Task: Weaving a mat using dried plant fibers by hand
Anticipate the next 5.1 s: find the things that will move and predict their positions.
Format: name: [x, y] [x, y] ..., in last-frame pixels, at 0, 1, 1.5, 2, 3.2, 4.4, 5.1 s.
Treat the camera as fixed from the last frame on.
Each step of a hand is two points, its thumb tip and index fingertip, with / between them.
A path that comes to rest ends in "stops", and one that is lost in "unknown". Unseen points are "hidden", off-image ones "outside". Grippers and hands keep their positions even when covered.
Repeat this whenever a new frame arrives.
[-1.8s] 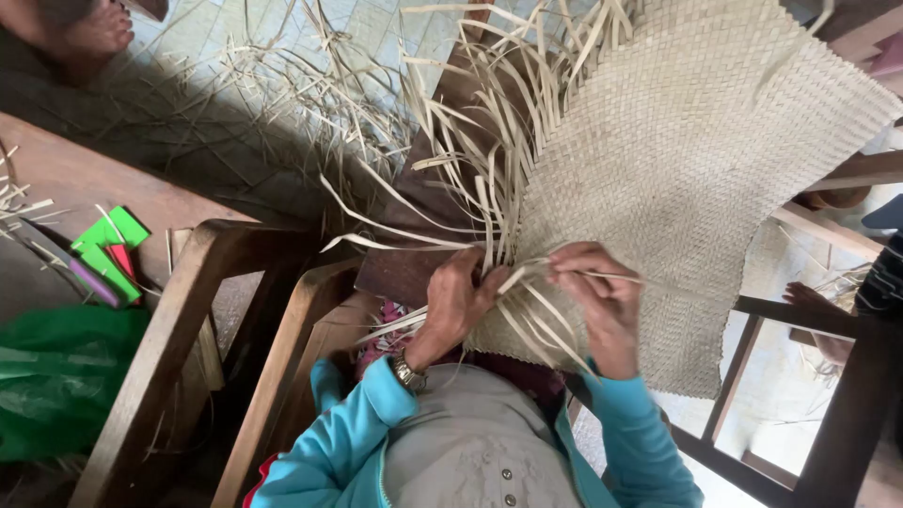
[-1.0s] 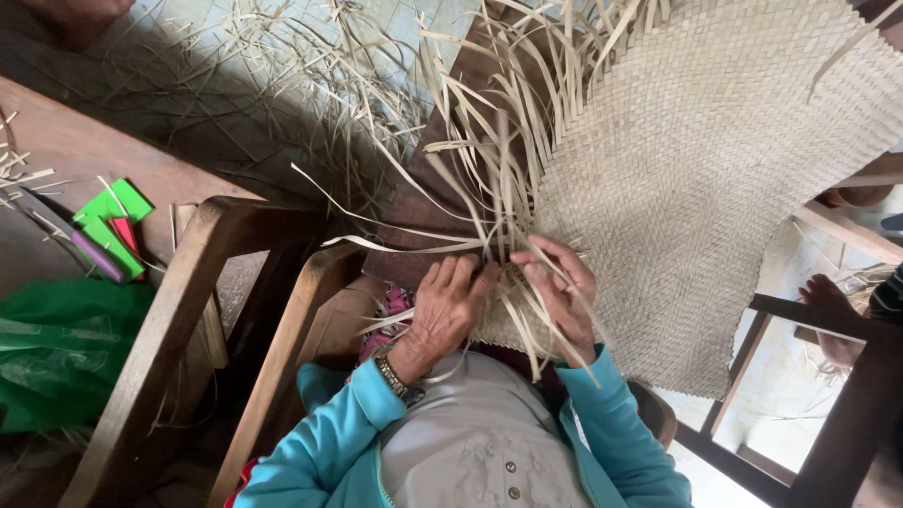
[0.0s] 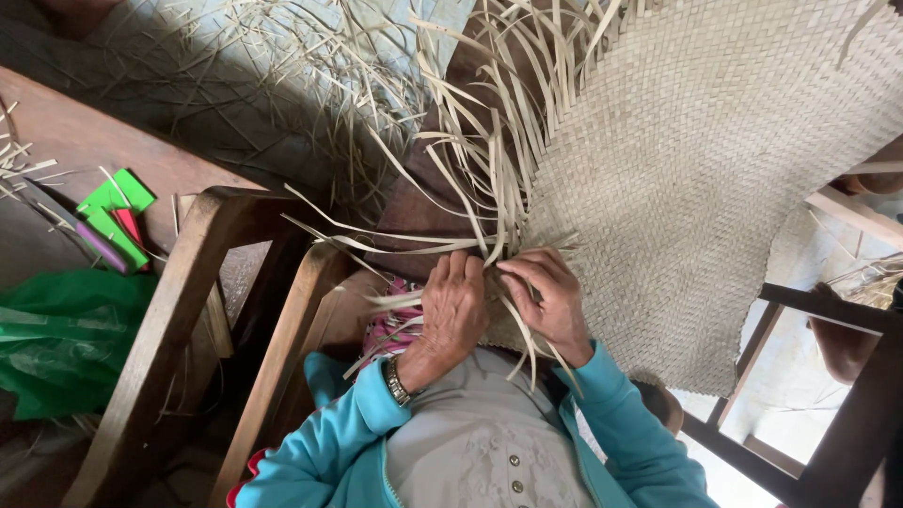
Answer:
bunch of pale dried fiber strips: [494, 260] [509, 269] [511, 271] [513, 269] [510, 262] [505, 252] [515, 259]
left hand: [476, 289]/[476, 277] [485, 297]/[492, 284] [500, 293]/[491, 288] [501, 283]/[487, 288] [489, 274]/[478, 286] [491, 267]/[485, 277] [506, 283]/[498, 280]
right hand: [504, 274]/[497, 264] [512, 287]/[504, 276] [522, 278]/[531, 284] [548, 253]/[553, 258] [521, 335]/[518, 320] [510, 288]/[514, 293] [514, 269]/[511, 281]

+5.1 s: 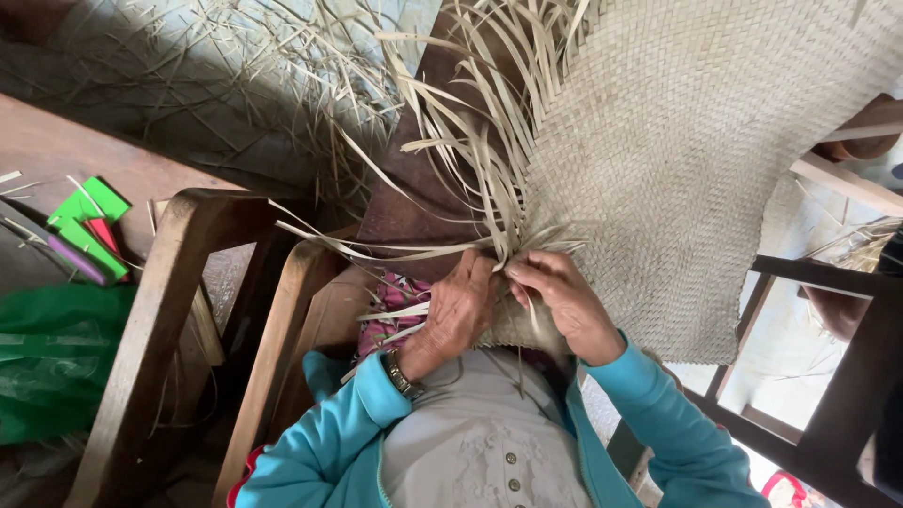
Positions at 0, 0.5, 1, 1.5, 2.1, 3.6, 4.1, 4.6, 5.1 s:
bunch of pale dried fiber strips: [505, 254] [500, 246] [500, 248] [510, 258] [509, 247] [504, 239] [514, 248] [504, 235] [508, 233]
left hand: [498, 279]/[490, 276] [492, 278]/[487, 269] [498, 262]/[489, 268] [499, 284]/[495, 275] [501, 264]/[499, 265] [507, 254]/[500, 266] [510, 248]/[501, 255] [518, 251]/[508, 249] [512, 247]/[502, 239]
right hand: [505, 266]/[503, 278] [504, 263]/[499, 255] [521, 283]/[511, 285] [509, 255]/[505, 263] [512, 262]/[509, 247] [527, 261]/[519, 259] [533, 299]/[527, 300] [526, 252]/[518, 237] [517, 262]/[521, 251]

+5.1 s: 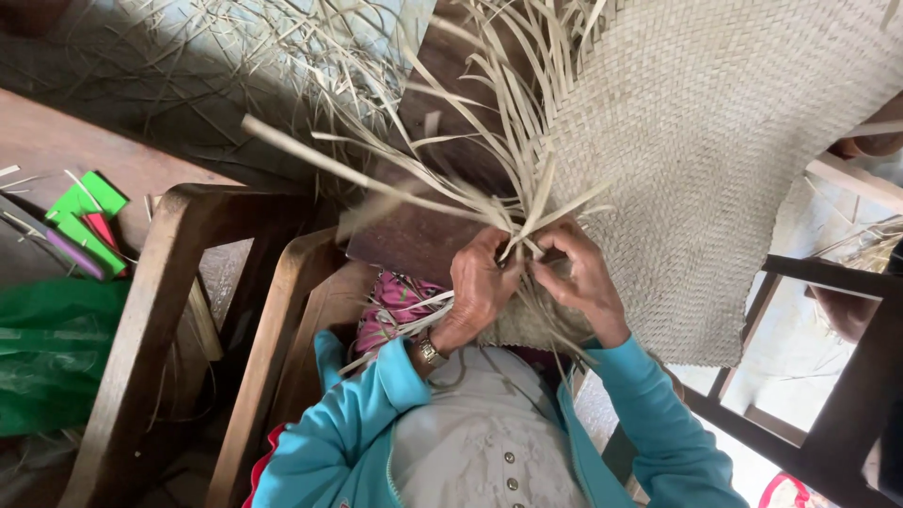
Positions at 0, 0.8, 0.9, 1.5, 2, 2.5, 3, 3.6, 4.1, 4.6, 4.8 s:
bunch of pale dried fiber strips: [519, 234] [514, 248] [513, 252] [496, 246] [500, 253] [512, 246] [511, 256] [514, 262] [515, 258] stops
left hand: [523, 249]/[513, 241] [505, 262]/[495, 261] [501, 270]/[497, 271] [477, 272]/[482, 260] [481, 287]/[483, 274] [494, 297]/[493, 278] [483, 302]/[489, 278] [499, 282]/[493, 283] [503, 282]/[496, 279] [501, 279]/[496, 278] [502, 273]/[492, 278]
right hand: [528, 265]/[532, 253] [566, 251]/[557, 245] [555, 250]/[547, 246] [508, 264]/[504, 230] [514, 276]/[497, 267] [509, 268]/[496, 261] [520, 279]/[513, 273] [524, 263]/[534, 266] [528, 282]/[519, 274] [534, 282]/[525, 275] [531, 254]/[534, 252]

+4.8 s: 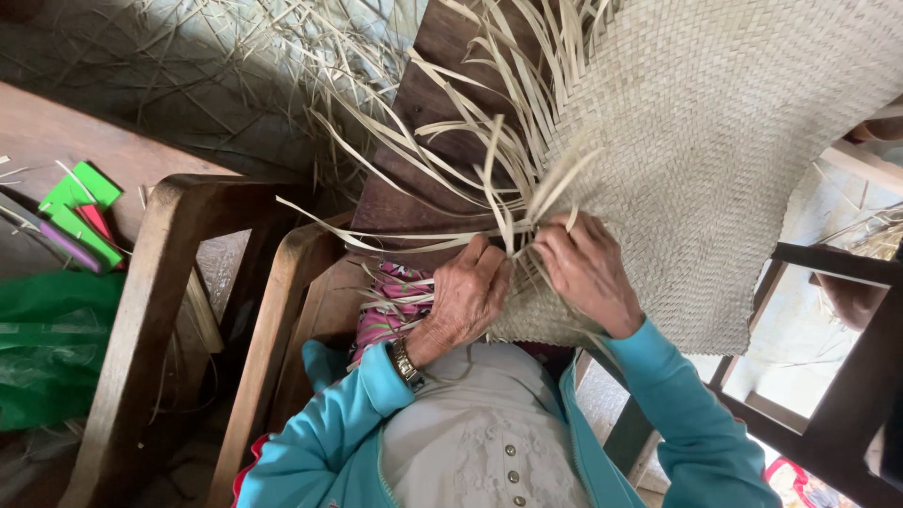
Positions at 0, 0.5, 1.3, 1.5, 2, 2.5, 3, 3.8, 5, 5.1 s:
bunch of pale dried fiber strips: [516, 243] [512, 240] [501, 230] [504, 230] [512, 238] [513, 239] [519, 242] [519, 235] stops
left hand: [508, 264]/[498, 270] [499, 263]/[495, 266] [502, 262]/[494, 262] [498, 258]/[493, 259] [500, 250]/[493, 257] [507, 253]/[498, 250] [518, 287]/[507, 261] [512, 245]/[504, 253] [516, 279]/[514, 255] [519, 270]/[515, 256]
right hand: [538, 244]/[541, 241] [540, 250]/[532, 231] [507, 233]/[498, 234] [514, 235]/[505, 220] [526, 268]/[521, 274] [517, 272]/[521, 260] [531, 255]/[521, 257] [548, 280]/[527, 276] [536, 236]/[532, 251] [539, 237]/[531, 248]

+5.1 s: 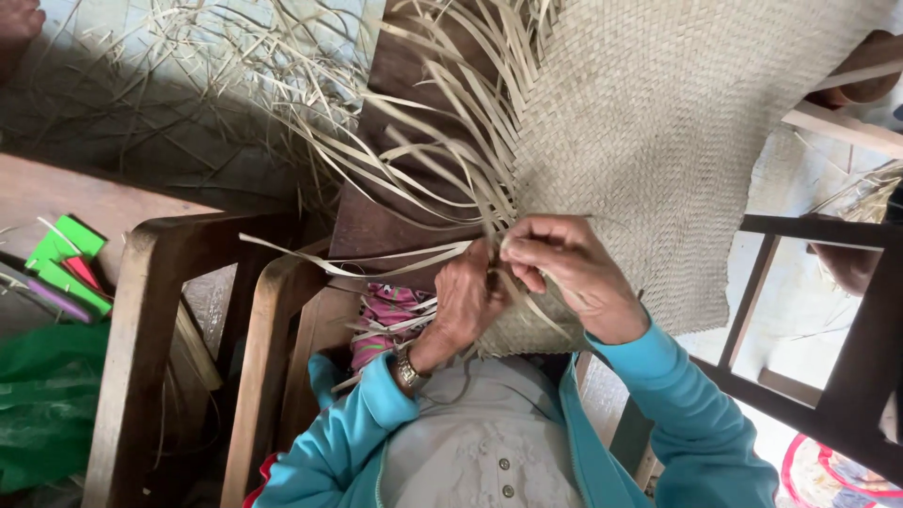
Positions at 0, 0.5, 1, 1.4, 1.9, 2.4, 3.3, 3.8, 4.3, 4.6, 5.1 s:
bunch of pale dried fiber strips: [497, 240] [499, 241] [503, 241] [502, 237] [500, 235] [500, 232] [515, 238] [510, 241] [505, 240] [500, 234] [510, 235]
left hand: [499, 277]/[493, 264] [497, 254]/[491, 265] [502, 247]/[488, 250] [503, 252]/[495, 255] [507, 254]/[492, 259] [503, 232]/[488, 251] [504, 236]/[492, 244] [508, 249]/[494, 242] [517, 251]/[500, 254] [510, 242]/[498, 231] [506, 248]/[480, 239]
right hand: [505, 246]/[499, 257] [511, 245]/[508, 243] [523, 252]/[522, 247] [508, 251]/[503, 246] [542, 208]/[522, 210] [510, 283]/[506, 250] [537, 270]/[525, 289] [555, 306]/[538, 313] [527, 238]/[521, 230] [526, 236]/[512, 221] [526, 256]/[524, 255]

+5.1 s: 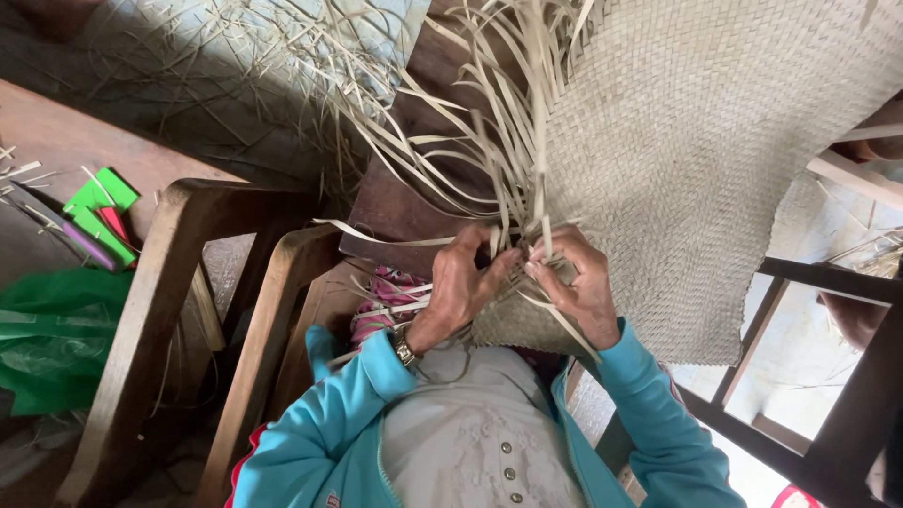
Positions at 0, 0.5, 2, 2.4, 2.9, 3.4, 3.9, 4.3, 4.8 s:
bunch of pale dried fiber strips: [522, 240] [504, 247] [496, 250] [498, 252] [505, 251] [509, 258] [509, 259] [508, 252] [506, 247]
left hand: [517, 253]/[493, 242] [480, 269]/[490, 268] [479, 264]/[479, 261] [480, 264]/[487, 259] [497, 279]/[490, 270] stops
right hand: [535, 261]/[533, 260] [489, 282]/[488, 263] [504, 269]/[498, 250] [503, 284]/[505, 285] [506, 267]/[497, 257] [519, 274]/[516, 277] [529, 263]/[526, 267] [566, 224]/[566, 201] [495, 259]/[492, 259]

